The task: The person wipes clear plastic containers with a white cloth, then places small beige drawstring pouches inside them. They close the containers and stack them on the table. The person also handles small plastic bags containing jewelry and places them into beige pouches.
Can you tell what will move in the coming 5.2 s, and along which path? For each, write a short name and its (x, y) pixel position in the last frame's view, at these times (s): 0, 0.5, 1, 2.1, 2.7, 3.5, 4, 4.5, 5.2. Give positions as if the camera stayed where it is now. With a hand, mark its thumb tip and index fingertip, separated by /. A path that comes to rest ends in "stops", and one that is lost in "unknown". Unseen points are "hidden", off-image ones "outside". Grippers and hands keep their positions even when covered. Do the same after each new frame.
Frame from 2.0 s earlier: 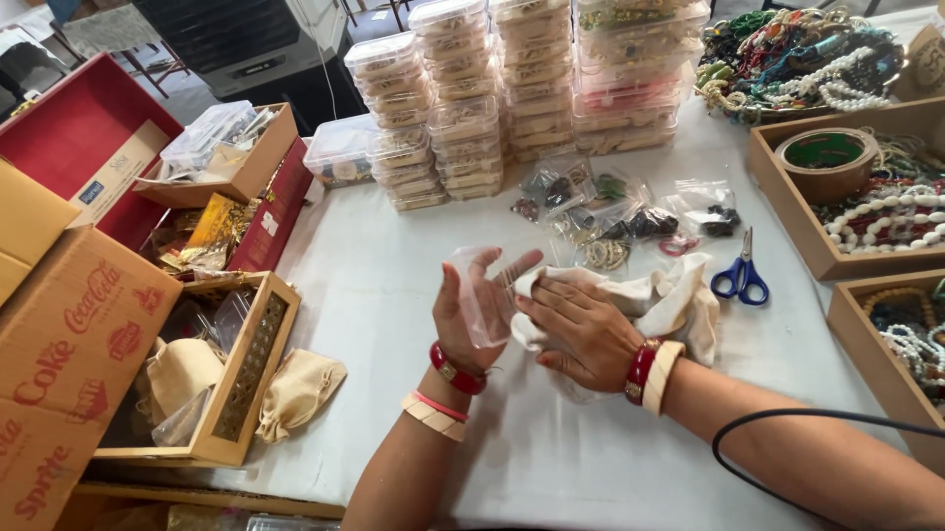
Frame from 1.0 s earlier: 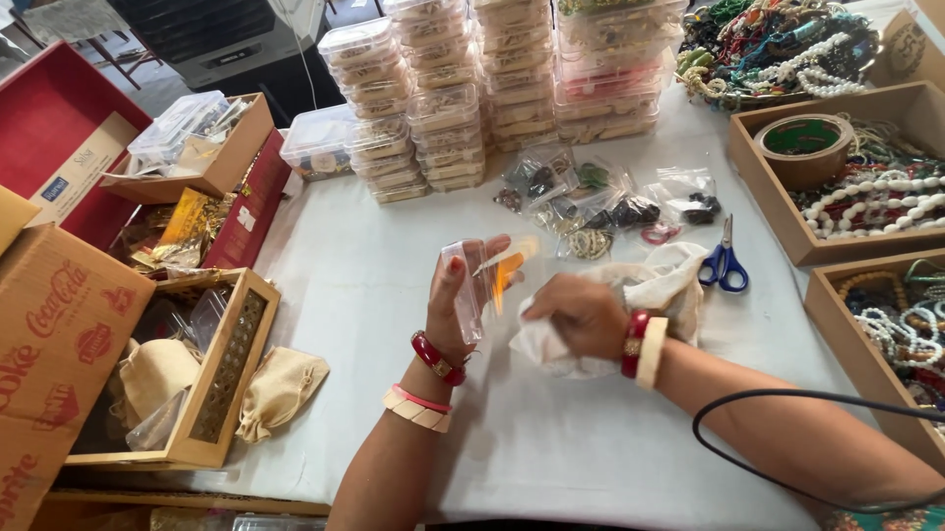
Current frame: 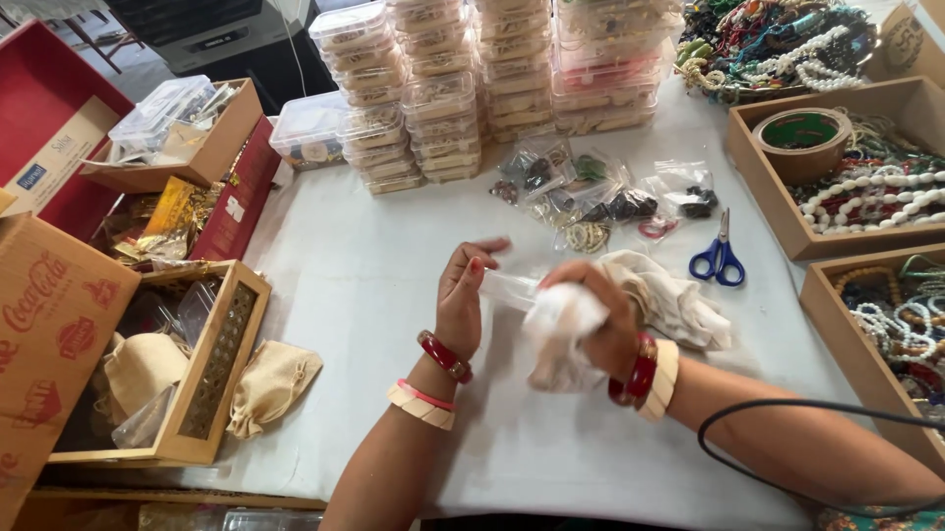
clear plastic container with red sticker: (509, 289) (554, 247) (527, 287) (527, 280) (521, 254) (496, 280) (516, 270) (490, 277) (490, 274)
white cloth: (620, 302) (621, 294) (639, 301) (626, 297) (638, 296) (645, 301) (635, 299) (650, 299) (649, 302)
left hand: (468, 261)/(488, 255) (486, 261)/(534, 255) (538, 287)/(534, 281) (489, 270)/(514, 259) (500, 290)/(475, 239) (422, 269)/(479, 224) (449, 267)/(512, 233) (414, 259)/(495, 220) (421, 250)/(498, 225)
right hand: (550, 303)/(549, 285) (514, 329)/(489, 297) (555, 254)/(555, 252) (585, 232)/(581, 253) (527, 327)/(523, 287) (530, 340)/(517, 318) (512, 356)/(490, 328) (530, 337)/(502, 323) (540, 320)/(511, 300)

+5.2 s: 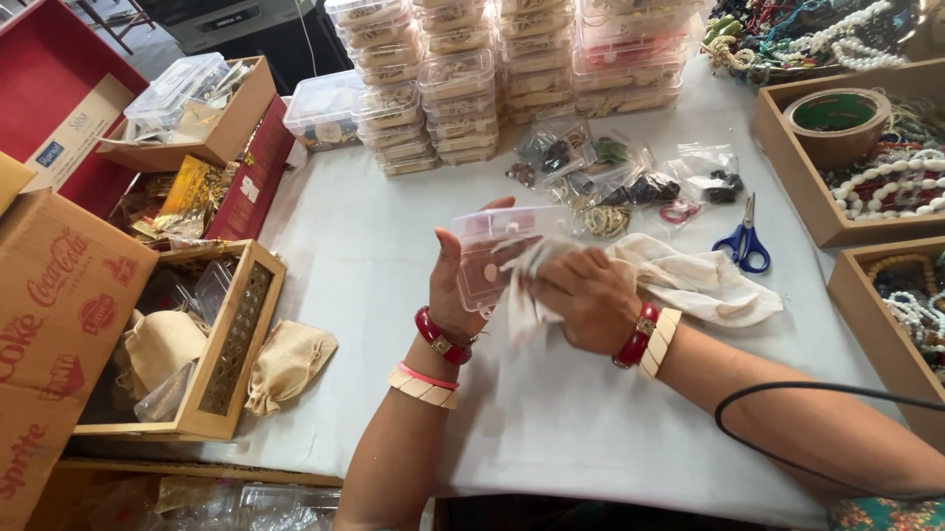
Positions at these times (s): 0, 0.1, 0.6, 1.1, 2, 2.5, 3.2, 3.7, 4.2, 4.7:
clear plastic container with red sticker: (502, 251) (498, 255) (464, 249) (499, 255) (521, 305) (513, 334) stops
white cloth: (672, 280) (671, 280) (635, 276) (724, 286) stops
cinched beige drawstring pouch: (291, 364) (291, 364) (291, 364) (291, 364) (291, 364) (291, 364) (368, 286) (537, 252) (560, 260) (546, 268)
left hand: (431, 226)/(511, 200) (436, 230)/(508, 202) (408, 216)/(471, 192) (439, 214)/(504, 215) (501, 256)/(496, 232) (331, 283)/(300, 286) (365, 241)/(336, 220) (507, 244)/(483, 227) (540, 279)/(540, 251) (544, 268)/(534, 254)
right hand: (553, 300)/(523, 279) (544, 307)/(533, 290) (618, 274)/(615, 214) (671, 260)/(698, 182) (552, 286)/(559, 274) (526, 320)/(521, 274) (552, 307)/(543, 284) (574, 267)/(561, 253) (580, 261)/(580, 231) (576, 259)/(570, 244)

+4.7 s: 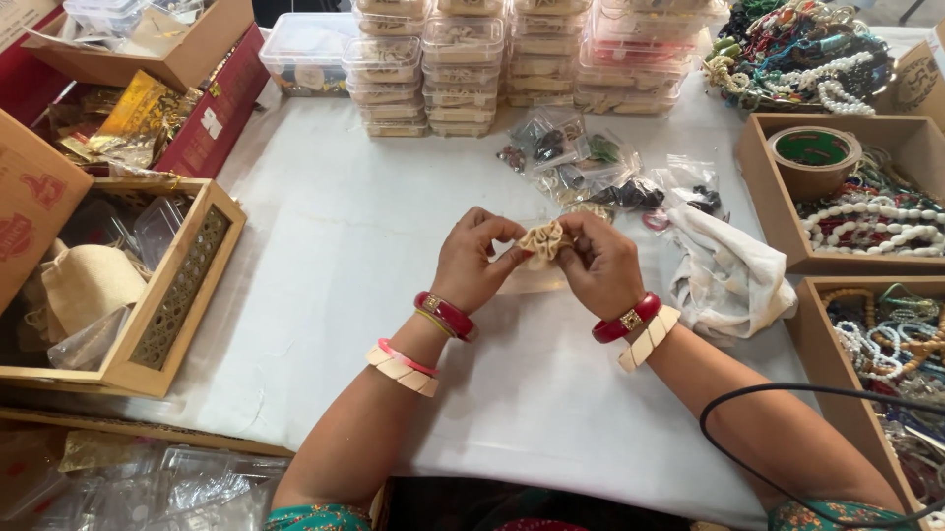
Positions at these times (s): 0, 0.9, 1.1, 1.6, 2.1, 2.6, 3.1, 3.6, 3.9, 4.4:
cinched beige drawstring pouch: (543, 242) (532, 253) (533, 255) (530, 273) (525, 289) (514, 293) (517, 299) (525, 297) stops
left hand: (528, 249)/(520, 233) (528, 289)/(515, 261) (529, 263)/(521, 260) (512, 257)/(521, 242) (508, 263)/(516, 259) (496, 266)/(487, 255) (503, 295)/(507, 278) (500, 309)/(502, 283) stops
right hand: (560, 244)/(557, 228) (549, 263)/(551, 248) (548, 262)/(544, 225) (564, 264)/(548, 244) (546, 274)/(546, 278) (531, 288)/(536, 285) (538, 299)/(525, 291) (536, 298)/(551, 243) (568, 282)/(572, 274) (550, 294)/(554, 292)

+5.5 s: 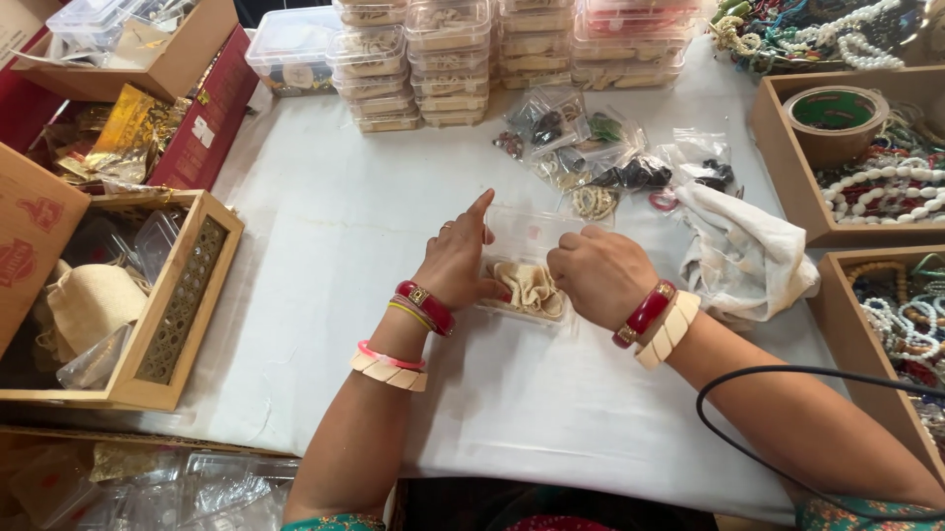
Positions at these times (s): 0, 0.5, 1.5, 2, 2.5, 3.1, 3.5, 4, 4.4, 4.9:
clear plastic container with red sticker: (524, 280) (525, 283) (512, 286) (507, 287) (486, 292) (318, 76) (318, 61) (306, 62) stops
cinched beige drawstring pouch: (526, 288) (525, 287) (517, 288) (516, 287) (513, 279) (364, 62) hidden hidden hidden hidden
left hand: (502, 299)/(488, 191) (494, 291)/(486, 233) (486, 316)/(484, 270) (483, 315)/(484, 267) (455, 215)/(433, 200) (414, 194)/(409, 194) (423, 199)/(414, 194) (418, 200)/(404, 195) (426, 197)/(410, 192) (381, 226)/(372, 220)
right hand: (558, 276)/(565, 279) (557, 255)/(559, 221) (540, 325)/(540, 293) (541, 324)/(554, 305) (536, 326)/(534, 277) (390, 92)/(366, 37) (373, 58)/(352, 43) (368, 42)/(360, 39) (538, 210)/(530, 203) (609, 198)/(623, 164)

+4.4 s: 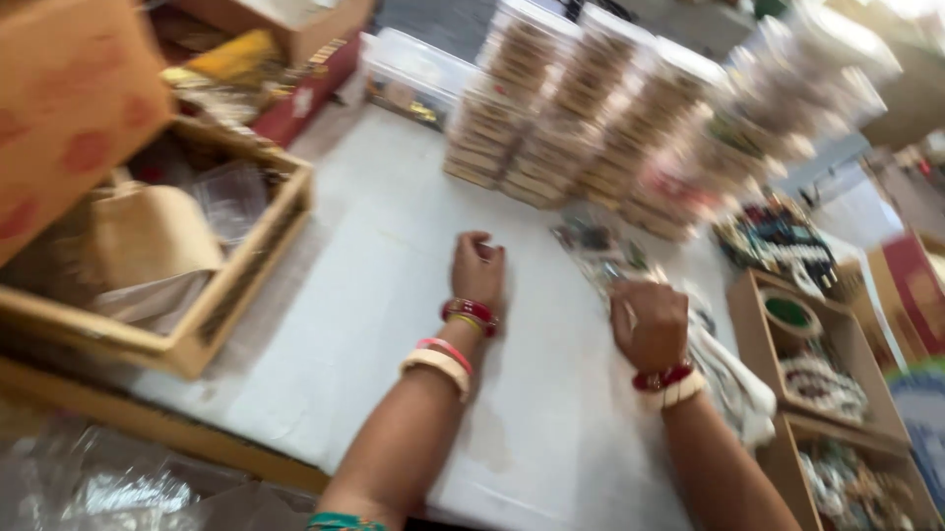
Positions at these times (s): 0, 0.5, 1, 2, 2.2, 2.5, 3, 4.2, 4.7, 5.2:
bunch of flat beige pouches: (148, 236) (148, 236) (148, 236) (145, 143) (234, 126) (380, 280) stops
bunch of flat beige pouches: hidden hidden hidden hidden hidden hidden hidden (250, 78) (320, 271) (320, 271)
left hand: (500, 246)/(485, 236) (455, 256)/(449, 247) (465, 252)/(468, 243) (179, 198)/(119, 135) (266, 175)/(218, 103) (267, 276)/(298, 248) (151, 226)/(187, 190) (238, 103)/(196, 105) (371, 271)/(365, 251) (445, 247)/(416, 258)
right hand: (617, 296)/(613, 288) (634, 304)/(656, 282) (571, 317)/(568, 310) (589, 317)/(579, 317) (587, 316)/(579, 316) (588, 324)/(578, 324) (592, 321)/(583, 319) stops

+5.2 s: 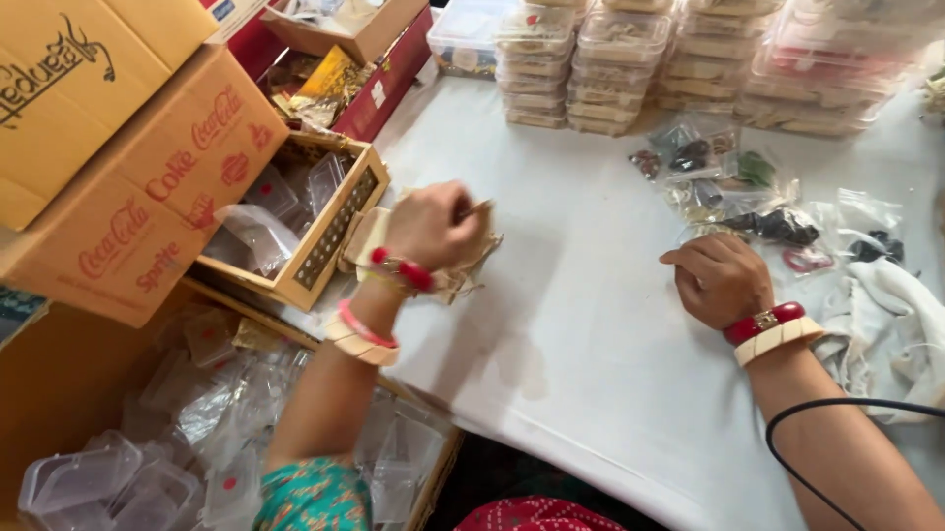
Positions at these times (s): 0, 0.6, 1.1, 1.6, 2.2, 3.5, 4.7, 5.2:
open beige drawstring pouch: (475, 229) (610, 263) (622, 250) (623, 255) (622, 248) (653, 253) (631, 257) (645, 254)
small plastic bag of dark beads: (786, 226) (786, 226) (773, 223) (763, 221) (699, 250) (692, 222) hidden hidden
left hand: (486, 207)/(465, 221) (616, 239)/(612, 243) (631, 275)/(641, 224) (632, 279)/(643, 226) (638, 277)/(635, 210) (672, 284)/(647, 209) (612, 213)/(638, 222) (629, 238)/(611, 237)
right hand: (682, 264)/(667, 262) (631, 286)/(628, 271) (721, 223)/(724, 215) (786, 223)/(796, 219) (688, 273)/(707, 229) (687, 230)/(716, 184) (649, 247)/(672, 177) (702, 245)/(715, 236)

